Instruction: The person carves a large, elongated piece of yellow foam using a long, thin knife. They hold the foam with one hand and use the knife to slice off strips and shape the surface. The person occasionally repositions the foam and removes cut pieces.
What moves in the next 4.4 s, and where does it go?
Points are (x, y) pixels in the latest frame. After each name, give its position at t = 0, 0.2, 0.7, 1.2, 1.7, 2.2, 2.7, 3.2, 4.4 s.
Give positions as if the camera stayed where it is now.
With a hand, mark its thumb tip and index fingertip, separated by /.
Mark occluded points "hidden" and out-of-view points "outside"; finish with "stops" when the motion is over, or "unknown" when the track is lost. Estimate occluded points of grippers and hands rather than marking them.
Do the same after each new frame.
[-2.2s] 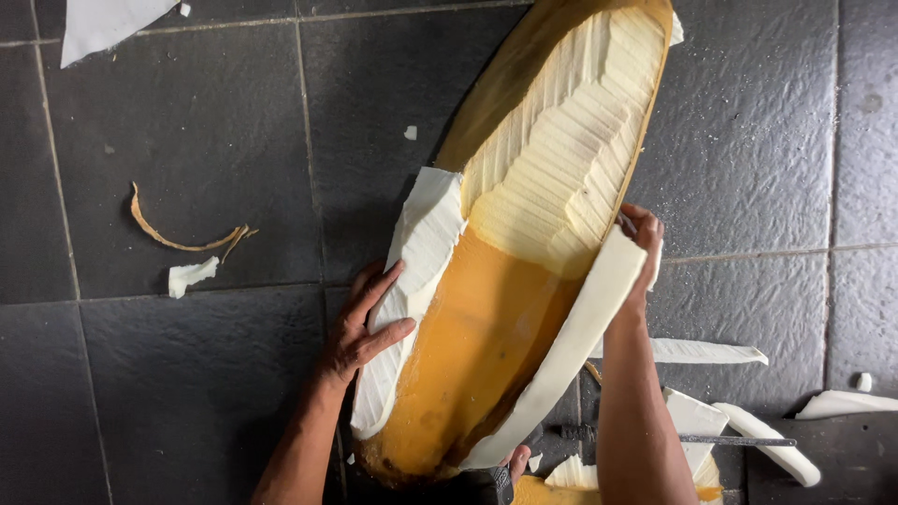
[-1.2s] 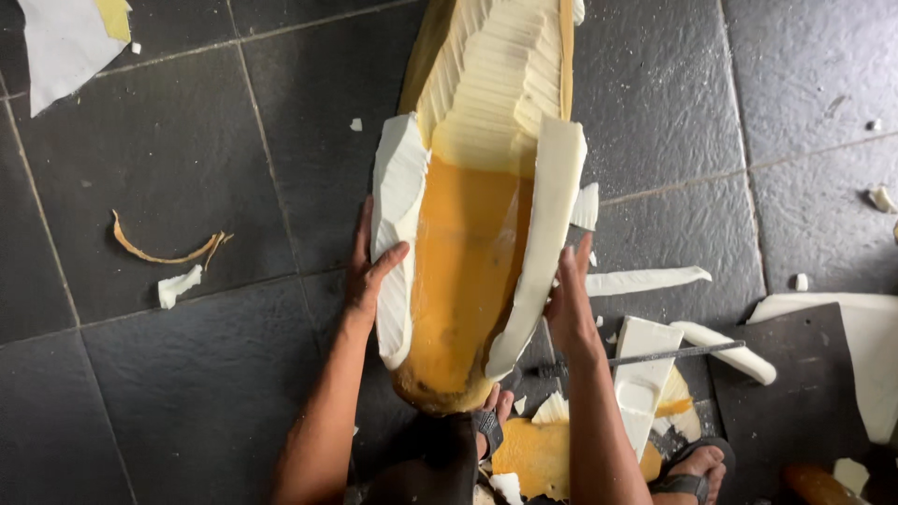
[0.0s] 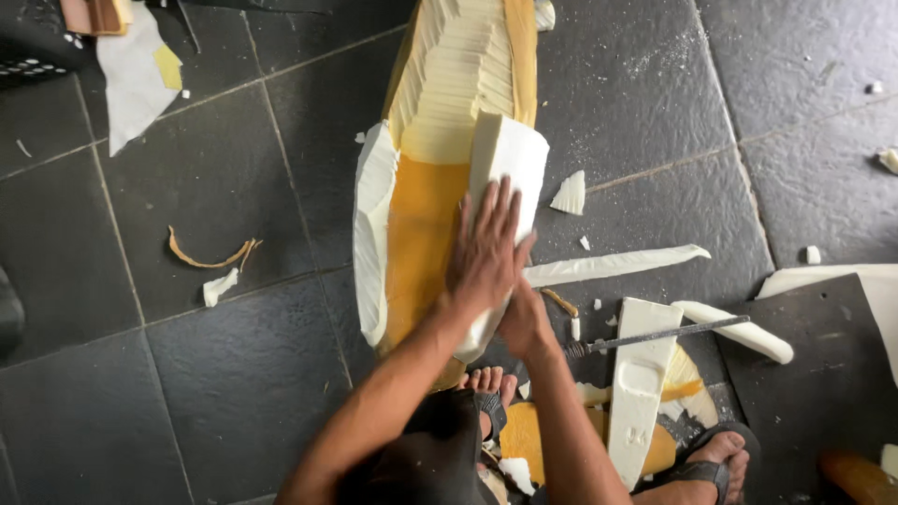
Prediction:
large yellow foam seat with white side pads: (452, 168) (444, 167) (454, 126) (465, 171) (467, 222) (473, 219) (481, 213) (463, 185) (408, 192)
left hand: (536, 245)/(522, 201) (512, 294)/(501, 246) (434, 216)/(437, 173) (361, 279)/(359, 287) (392, 151)/(398, 157) (389, 150)/(395, 175) (397, 145)/(406, 167) (363, 247)/(367, 257) (400, 393)/(379, 364)
right hand: (512, 274)/(488, 266) (497, 296)/(479, 289) (544, 248)/(516, 248) (523, 301)/(515, 295) (586, 167)/(545, 184) (589, 170)/(553, 181) (564, 168)/(591, 142) (556, 248)/(562, 236) (428, 343)/(423, 341)

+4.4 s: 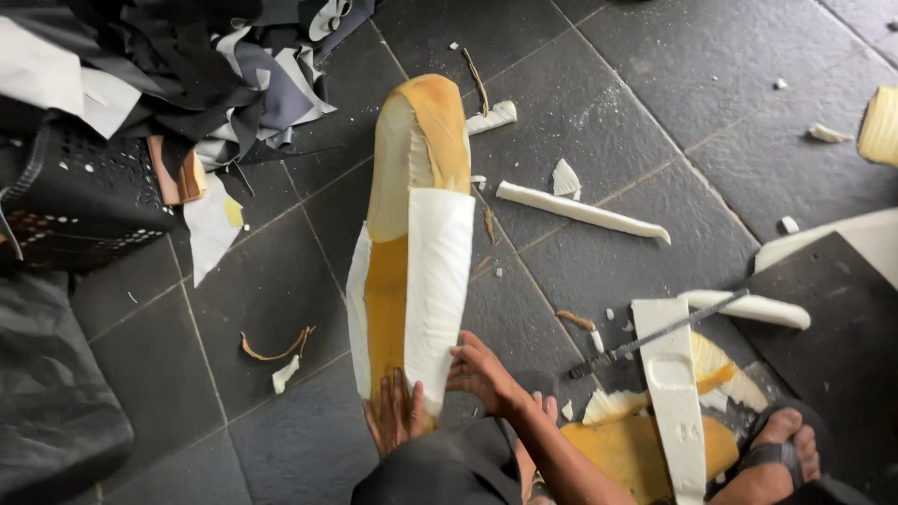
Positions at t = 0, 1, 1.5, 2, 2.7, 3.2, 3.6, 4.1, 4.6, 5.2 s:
large yellow foam seat with white side pads: (414, 245) (328, 345) (359, 323) (331, 312) (355, 274) (367, 247) (375, 247) (385, 232) (410, 223) (423, 198)
long thin knife with black handle: (657, 334) (639, 328) (510, 264) (482, 245) (435, 234) (437, 176) (435, 170) (448, 261) (453, 284) (442, 214)
left hand: (444, 420)/(418, 390) outside/(197, 419) (257, 455)/(253, 384) (249, 451)/(245, 389) (265, 438)/(242, 369) (287, 421)/(272, 359) (304, 407)/(289, 348) (317, 393)/(307, 335) (344, 371)/(339, 313) (356, 346)/(348, 278)
right hand: (452, 358)/(448, 359) (615, 404)/(618, 381) (519, 340)/(521, 309) (492, 332)/(495, 308) (461, 281)/(448, 251) (443, 225)/(450, 188) (445, 229)/(452, 195) (446, 306)/(455, 263) (458, 336)/(464, 290) (458, 287)/(453, 254)

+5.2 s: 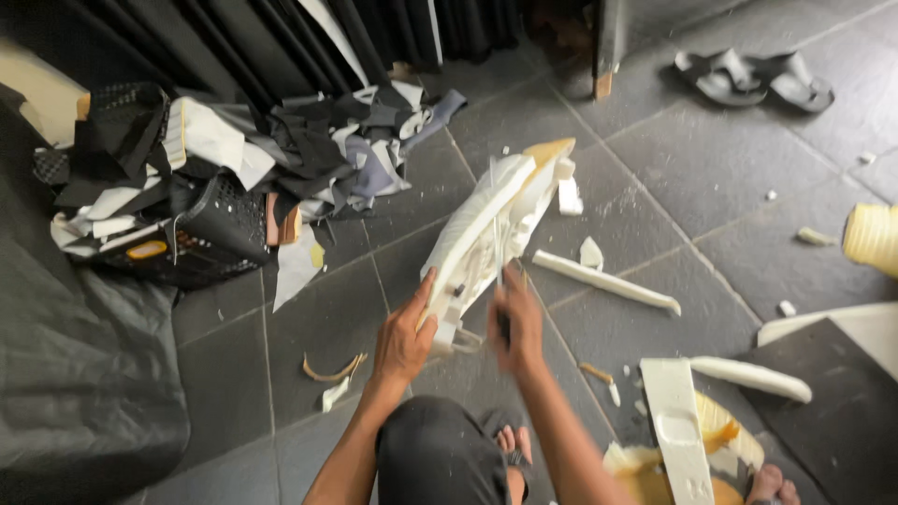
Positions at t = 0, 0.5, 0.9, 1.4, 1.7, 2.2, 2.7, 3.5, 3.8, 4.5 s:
large yellow foam seat with white side pads: (491, 231) (501, 225) (500, 223) (500, 214) (496, 211) (496, 209) (515, 205) (527, 296) (508, 286) (467, 274)
long thin knife with black handle: (498, 252) (496, 311) (494, 314) (480, 251) (471, 292) (463, 283) (490, 299) (651, 352) (601, 294) (467, 304)
left hand: (432, 327)/(435, 278) (441, 312)/(448, 265) (442, 301)/(451, 254) (452, 296)/(454, 248) (445, 283)/(447, 235) (449, 270)/(451, 226) (462, 273)/(471, 230) (511, 424)/(517, 395) (428, 390)/(466, 386) (441, 272)/(425, 256)
right hand: (506, 303)/(503, 282) (500, 366)/(503, 332) (493, 363)/(503, 326) (487, 309)/(492, 276) (482, 367)/(485, 325) (472, 354)/(482, 309) (507, 378)/(505, 333) (638, 390)/(641, 376) (596, 352)/(601, 329) (484, 337)/(487, 316)

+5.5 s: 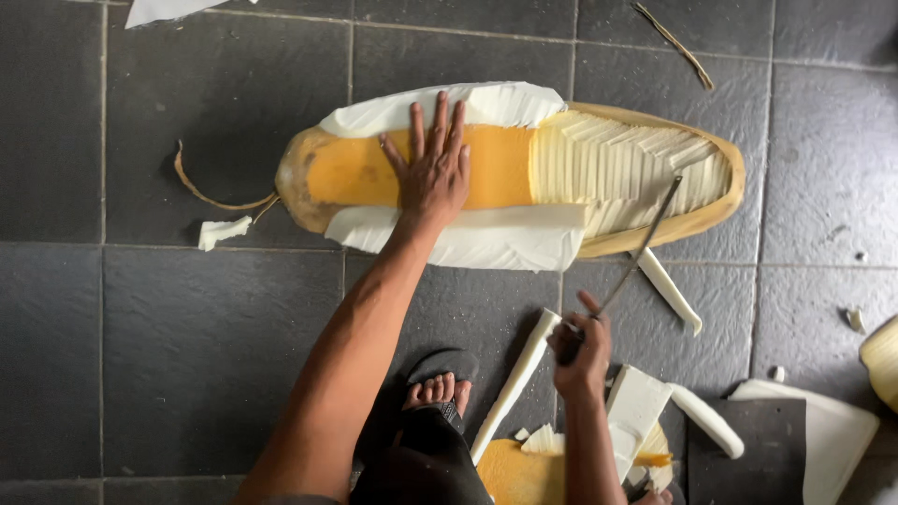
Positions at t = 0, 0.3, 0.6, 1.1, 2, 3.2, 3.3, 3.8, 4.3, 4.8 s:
large yellow foam seat with white side pads: (512, 175) (513, 175) (526, 175) (539, 179) (562, 170) (555, 174) stops
long thin knife with black handle: (624, 274) (598, 256) (600, 256) (584, 264) (623, 278) (519, 217) (519, 222) (526, 249) (535, 226) (567, 268)
left hand: (463, 152)/(457, 108) (525, 188)/(521, 133) (601, 229)/(616, 190) (588, 248)/(607, 212) (515, 174)/(524, 135) (496, 144)/(492, 110) stops
right hand: (571, 323)/(578, 296) (537, 284)/(539, 268) (529, 278)/(527, 265) (521, 297)/(524, 281) (579, 296)/(585, 275) (525, 291)/(527, 255) (529, 301)/(528, 263) (543, 330)/(540, 290) (550, 286)/(544, 253) (591, 356)/(588, 316)

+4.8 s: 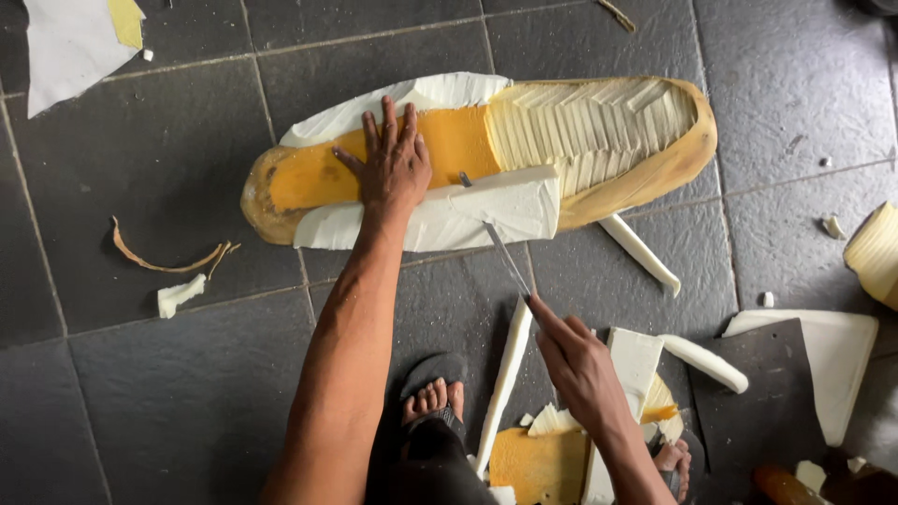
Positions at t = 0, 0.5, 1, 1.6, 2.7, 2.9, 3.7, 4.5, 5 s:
large yellow foam seat with white side pads: (483, 161) (483, 163) (482, 162) (486, 164) (497, 166) (497, 167) (498, 163) (468, 158) (525, 216)
long thin knife with black handle: (508, 258) (510, 226) (528, 223) (546, 222) (751, 312) (702, 286) (479, 173) (578, 163) (661, 227)
left hand: (420, 145)/(412, 113) (423, 148)/(417, 115) (423, 144)/(417, 115) (427, 147)/(420, 116) (436, 160)/(426, 121) (437, 160)/(427, 123) (439, 171)/(434, 130) (409, 256)/(444, 240) (526, 343)/(540, 343)
right hand: (546, 341)/(538, 300) (537, 286)/(527, 246) (555, 278)/(545, 243) (580, 271)/(560, 240) (730, 397)/(746, 368) (595, 334)/(586, 285) (488, 263)/(487, 205) (552, 262)/(552, 221) (597, 275)/(633, 243)

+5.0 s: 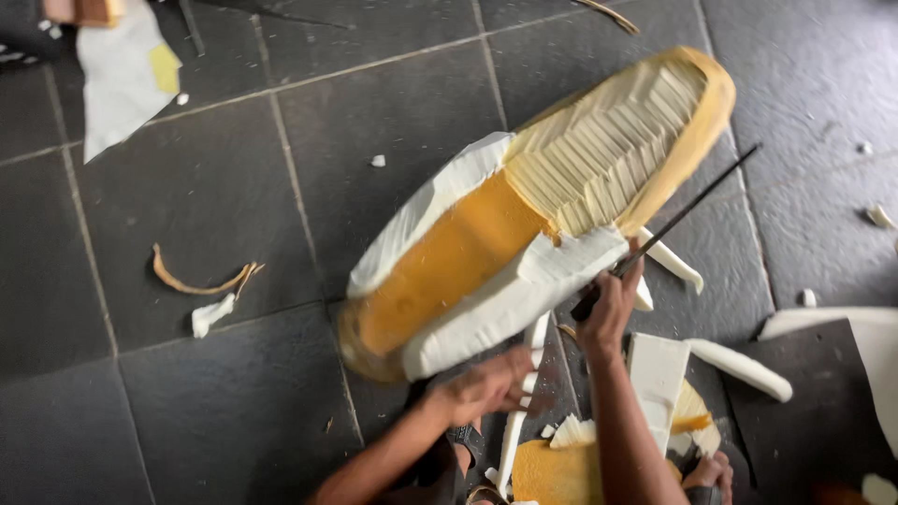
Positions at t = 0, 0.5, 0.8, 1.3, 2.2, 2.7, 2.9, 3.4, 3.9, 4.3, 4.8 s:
large yellow foam seat with white side pads: (526, 224) (559, 226) (503, 231) (503, 227) (515, 218) (514, 213) (510, 213) (513, 219) stops
long thin knife with black handle: (666, 227) (638, 269) (644, 203) (596, 206) (583, 234) (590, 243) (587, 204) (605, 291) (585, 222) (584, 222) (592, 202)
left hand: (529, 351)/(545, 351) (471, 253)/(443, 250) (434, 302)/(407, 283) (574, 239)/(576, 201) (570, 235)/(578, 197) (572, 234)/(578, 197) (570, 234)/(578, 197) (571, 233)/(579, 196) (560, 237)/(570, 200) (566, 236)/(576, 198) (567, 236)/(578, 199)
right hand: (603, 280)/(640, 245) (647, 259)/(667, 228) (630, 244)/(644, 212) (586, 280)/(596, 244) (583, 293)/(580, 267) (589, 300)/(585, 275) (587, 265)/(582, 242) (608, 351)/(606, 320) (583, 287)/(583, 261) (591, 273)/(578, 258) (595, 256)/(585, 258)

